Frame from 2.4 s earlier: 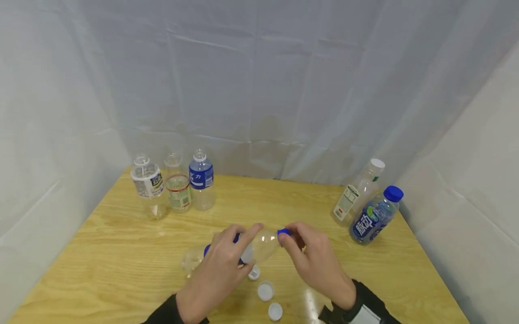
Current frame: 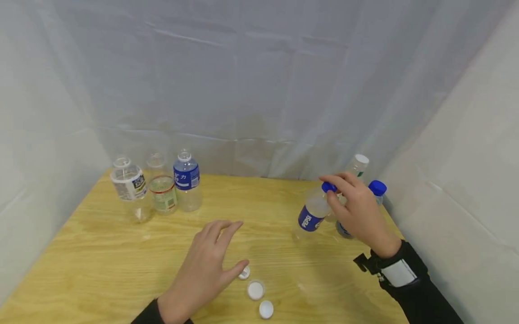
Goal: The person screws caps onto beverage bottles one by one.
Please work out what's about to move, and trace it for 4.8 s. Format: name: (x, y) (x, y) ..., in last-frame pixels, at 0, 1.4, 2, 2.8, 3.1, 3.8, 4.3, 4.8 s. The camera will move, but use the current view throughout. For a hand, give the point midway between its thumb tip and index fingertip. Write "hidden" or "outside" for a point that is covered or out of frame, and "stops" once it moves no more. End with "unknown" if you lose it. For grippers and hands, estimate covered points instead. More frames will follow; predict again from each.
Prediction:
clear Pepsi bottle with blue label: (311, 217) (333, 208) (329, 206) stops
small blue Pepsi cap: (329, 187) (351, 178) stops
left hand: (240, 240) (237, 241) (234, 242) (232, 242) (229, 242) (227, 239) (226, 234) (221, 227)
right hand: (316, 185) (336, 177) (332, 179) (286, 204) (273, 217) (258, 242) (255, 255) (251, 263)

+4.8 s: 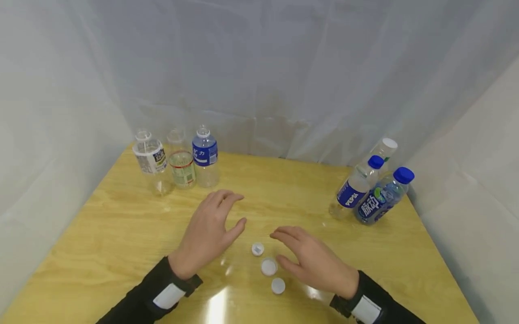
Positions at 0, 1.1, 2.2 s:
left hand: (238, 207) (229, 189) (209, 140)
right hand: (266, 243) (262, 267) (263, 273)

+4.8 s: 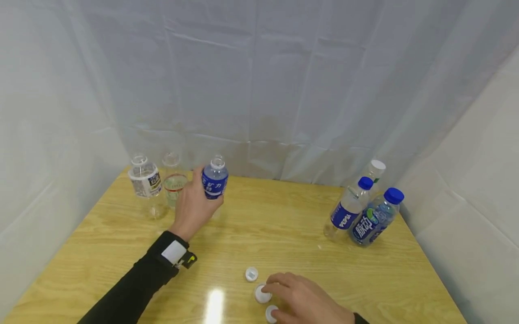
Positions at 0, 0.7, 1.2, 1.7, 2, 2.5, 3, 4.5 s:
Pocari Sweat bottle with blue label: (213, 190) (219, 201) (226, 210) (230, 218) (231, 221) (234, 225) (238, 232) (249, 245)
white cap with blue logo top: (271, 313) (271, 313) (271, 313) (271, 313) (272, 315) (272, 312) (280, 282) (290, 229)
left hand: (209, 180) (217, 192) (224, 204) (229, 212) (229, 215) (231, 219) (237, 225) (250, 238)
right hand: (258, 297) (257, 300) (257, 306) (254, 319) (254, 322) (257, 313) (263, 281) (280, 232)

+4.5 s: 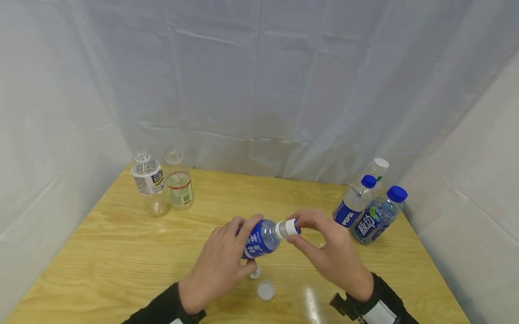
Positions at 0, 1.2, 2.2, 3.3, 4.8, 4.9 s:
Pocari Sweat bottle with blue label: (251, 243) (253, 250) (252, 254) stops
white cap with blue logo top: (293, 227) (293, 240) (291, 246) (292, 250) stops
left hand: (253, 236) (256, 243) (258, 248) stops
right hand: (283, 230) (283, 239) (281, 248) (282, 251) stops

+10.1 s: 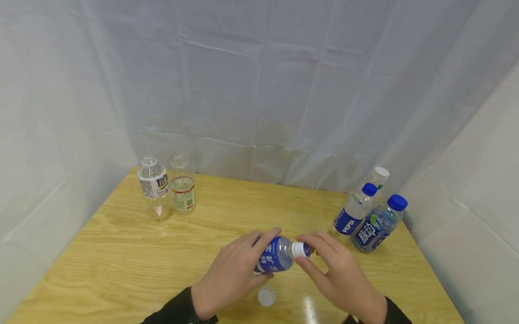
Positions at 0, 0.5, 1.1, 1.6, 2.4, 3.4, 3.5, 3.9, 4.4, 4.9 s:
Pocari Sweat bottle with blue label: (265, 257) (292, 256) (343, 237) (362, 235) stops
white cap with blue logo top: (302, 250) (318, 239) (363, 218) (381, 212) stops
left hand: (271, 250) (271, 250) (263, 248) (255, 247) (256, 247) (253, 248) (253, 249) (248, 250) (244, 247) (237, 244)
right hand: (288, 246) (303, 234) (348, 213) (367, 209) (371, 209) (356, 211) (351, 213) (327, 225) (299, 239) (280, 248)

